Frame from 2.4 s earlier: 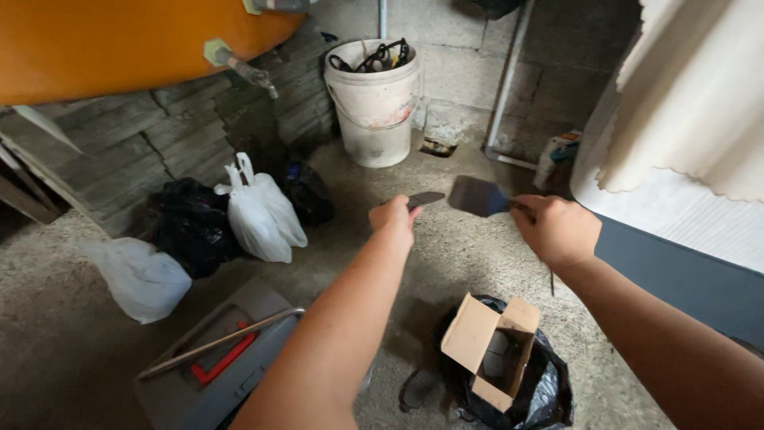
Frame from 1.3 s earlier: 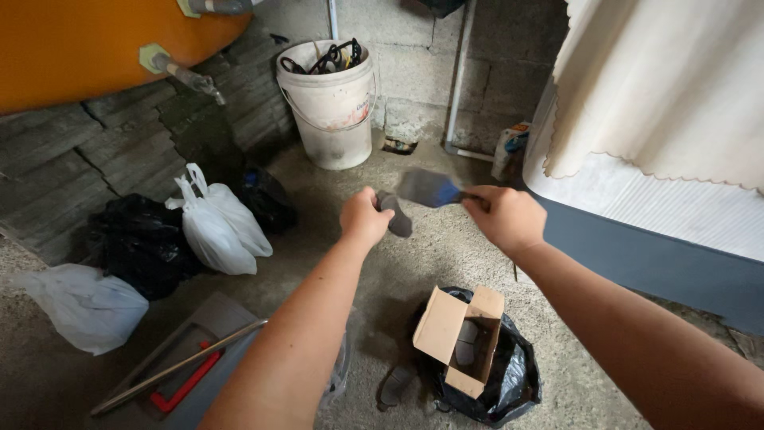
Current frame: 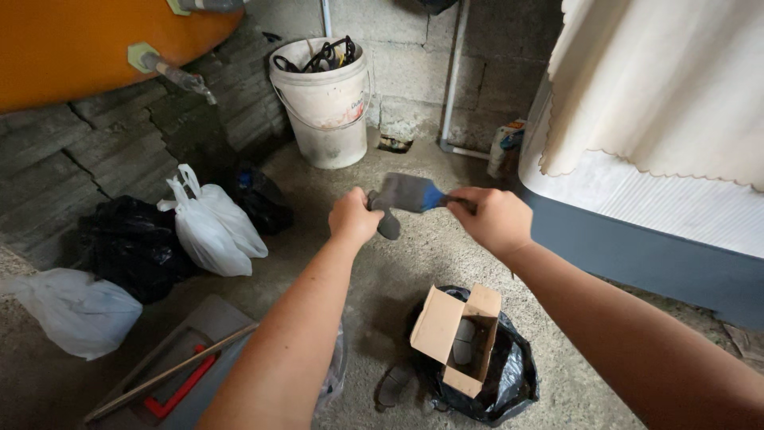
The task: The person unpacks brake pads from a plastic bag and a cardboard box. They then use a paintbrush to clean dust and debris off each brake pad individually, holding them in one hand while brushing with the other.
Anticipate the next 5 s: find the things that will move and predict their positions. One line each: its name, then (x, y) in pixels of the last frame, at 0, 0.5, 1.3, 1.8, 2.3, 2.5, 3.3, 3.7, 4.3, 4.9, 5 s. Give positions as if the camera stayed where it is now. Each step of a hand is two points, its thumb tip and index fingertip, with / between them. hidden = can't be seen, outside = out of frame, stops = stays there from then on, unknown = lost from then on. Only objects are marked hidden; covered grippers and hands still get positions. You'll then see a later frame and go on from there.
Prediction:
blue-handled paintbrush: (424, 196) (430, 190) (429, 189) (452, 187) (445, 193) (446, 187) (465, 204) (489, 209) (524, 216) (545, 217) (549, 217)
dark gray brake pad: (383, 216) (385, 212) (381, 197) (379, 194) (370, 187) (367, 186) (363, 219) (384, 318) (391, 383) stops
left hand: (383, 215)/(365, 206) (383, 215)/(369, 205) (374, 202)/(361, 195) (368, 196)/(358, 190) (359, 189)/(349, 188) (357, 188)/(348, 189) (356, 210)/(345, 216) (371, 300)/(361, 298) (380, 382)/(367, 369) (371, 385)/(351, 384) (366, 368)/(351, 368)
right hand: (455, 207)/(456, 195) (455, 202)/(458, 191) (459, 202)/(463, 193) (468, 201)/(475, 191) (470, 206)/(474, 198) (466, 202)/(469, 192) (486, 214)/(491, 203) (513, 221)/(517, 213) (555, 231)/(558, 227) (578, 232)/(581, 229) (580, 232)/(584, 229)

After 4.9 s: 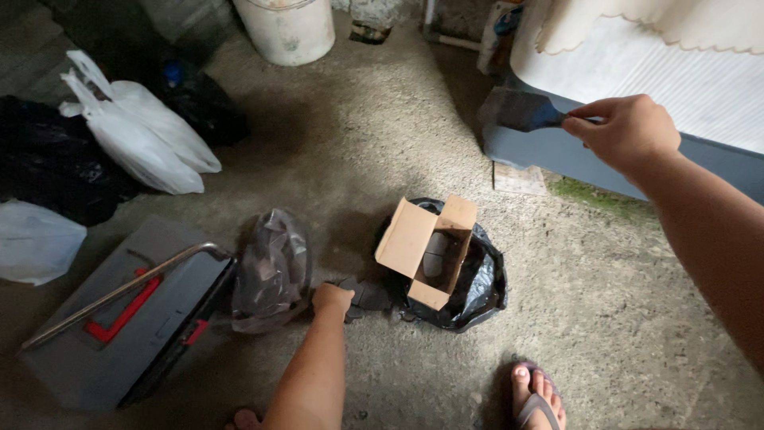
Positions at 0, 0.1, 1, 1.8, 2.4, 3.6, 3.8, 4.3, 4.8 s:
blue-handled paintbrush: (535, 113) (539, 113) (544, 122) (525, 123) (496, 85) (438, 93) (443, 114) (448, 124) (440, 114)
dark gray brake pad: (434, 254) (434, 254) (434, 254) (443, 246) (370, 131) (368, 134) (366, 138) (355, 144) (354, 142)
left hand: (348, 294)/(329, 294) (341, 280)/(326, 280) (432, 264)/(434, 270) (443, 237)/(436, 250) (363, 140)/(365, 150) (367, 148)/(373, 153) (366, 149)/(367, 151) (364, 160)/(353, 152) (364, 164)/(340, 142)
right hand: (570, 131)/(575, 127) (572, 130)/(577, 126) (579, 141)/(581, 135) (554, 136)/(556, 131) (528, 101)/(529, 97) (470, 112)/(478, 97) (477, 128)/(483, 117) (475, 137)/(479, 124) (460, 127)/(466, 112)

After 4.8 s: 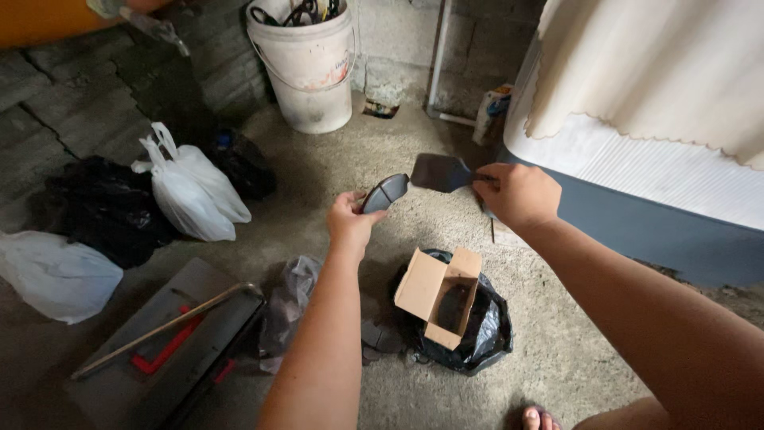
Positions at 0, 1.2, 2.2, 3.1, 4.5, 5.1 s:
blue-handled paintbrush: (455, 174) (446, 172) (447, 168) (462, 162) (428, 172) (440, 161)
left hand: (385, 213)/(363, 194) (384, 209)/(362, 187) (384, 198)/(358, 186) (382, 201)/(362, 189) (373, 188)/(373, 191) (378, 195)/(356, 185)
right hand: (471, 185)/(476, 174) (470, 185)/(473, 173) (468, 180)/(473, 168) (480, 174)/(485, 163) (458, 181)/(461, 168) (461, 175)/(465, 163)

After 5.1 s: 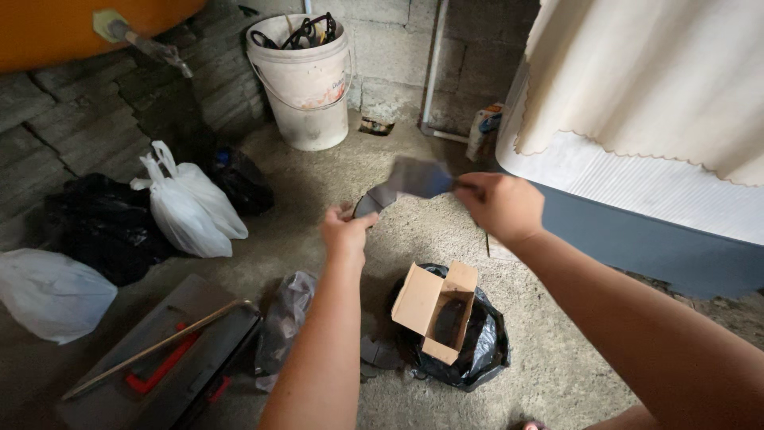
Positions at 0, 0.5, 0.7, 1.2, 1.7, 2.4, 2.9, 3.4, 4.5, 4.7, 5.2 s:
blue-handled paintbrush: (434, 180) (411, 197) (436, 183) (439, 178) (445, 171) (421, 183) (418, 174) (431, 178) (411, 182) (429, 177) (423, 187)
dark gray brake pad: (375, 201) (368, 213) (382, 208) (380, 197) (373, 189) (371, 184) (372, 192) (373, 190) (376, 201) (372, 194) (362, 191)
left hand: (375, 213)/(352, 203) (378, 217)/(357, 201) (380, 217)/(358, 201) (379, 213)/(350, 200) (370, 206)/(342, 201) (362, 199)/(364, 197) (366, 201)/(374, 206) (368, 203)/(374, 202) (366, 206)/(375, 192) (362, 206)/(370, 190) (355, 202)/(362, 189)
right hand: (455, 194)/(458, 182) (448, 203)/(446, 191) (457, 195)/(460, 182) (468, 192)/(473, 182) (469, 189)/(474, 179) (449, 196)/(453, 185) (444, 189)/(448, 178) (452, 191)/(456, 179) (445, 192)/(446, 182) (448, 189)/(452, 179) (445, 198)/(447, 187)

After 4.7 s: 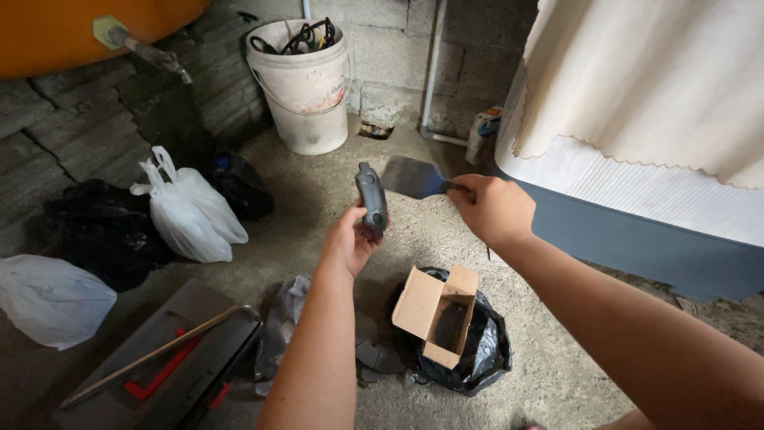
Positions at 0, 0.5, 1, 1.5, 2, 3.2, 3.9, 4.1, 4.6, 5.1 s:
blue-handled paintbrush: (427, 182) (421, 191) (410, 202) (412, 179) (416, 193) (402, 207) (402, 212) (398, 207) (419, 202) (436, 184)
dark gray brake pad: (371, 198) (361, 196) (352, 195) (368, 210) (361, 207) (335, 203) (335, 213) (335, 216) (364, 212) (384, 216)
left hand: (361, 210)/(369, 194) (354, 206)/(361, 193) (350, 205)/(360, 197) (365, 209)/(367, 201) (359, 205)/(363, 199) (329, 205)/(344, 209) (328, 210)/(342, 216) (327, 212)/(342, 218) (367, 210)/(366, 214) (380, 231)/(373, 226)
right hand: (446, 193)/(450, 183) (444, 202)/(445, 191) (435, 209)/(437, 198) (440, 194)/(444, 183) (440, 203)/(445, 195) (436, 215)/(436, 207) (433, 218)/(432, 206) (429, 217)/(427, 204) (446, 208)/(445, 197) (454, 198)/(459, 186)

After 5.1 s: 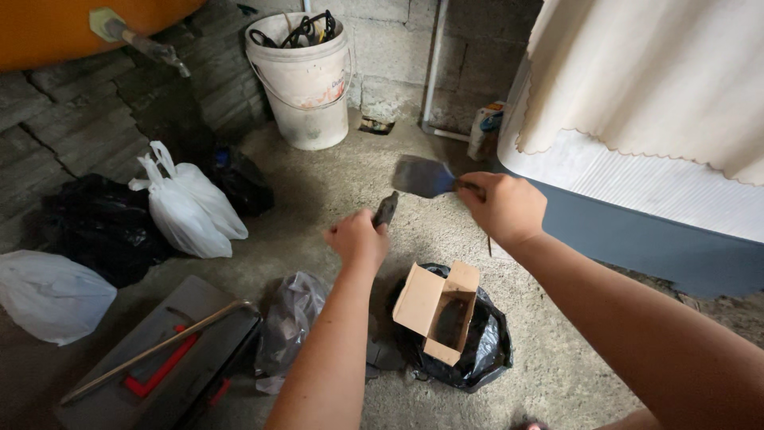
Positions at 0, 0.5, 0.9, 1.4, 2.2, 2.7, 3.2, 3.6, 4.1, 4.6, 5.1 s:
blue-handled paintbrush: (437, 179) (436, 189) (434, 186) (435, 191) (426, 191) (406, 199) (421, 206) (412, 199) (410, 202) (419, 189) (426, 190)
dark gray brake pad: (384, 211) (378, 214) (375, 212) (368, 213) (363, 202) (351, 203) (344, 210) (344, 216) (354, 213) (372, 210) (373, 215)
left hand: (381, 227)/(373, 221) (363, 223)/(367, 218) (358, 219)/(363, 215) (366, 219)/(364, 211) (360, 202)/(365, 198) (347, 199)/(356, 198) (329, 192)/(350, 199) (335, 204)/(351, 207) (359, 206)/(363, 212) (381, 220)/(374, 212) (384, 227)/(371, 211)
right hand: (456, 193)/(460, 181) (458, 198)/(461, 187) (459, 196)/(461, 185) (466, 196)/(467, 185) (454, 200)/(455, 191) (442, 206)/(442, 195) (444, 211)/(446, 200) (444, 209)/(443, 196) (443, 209)/(441, 195) (446, 200)/(449, 190) (452, 198)/(455, 188)

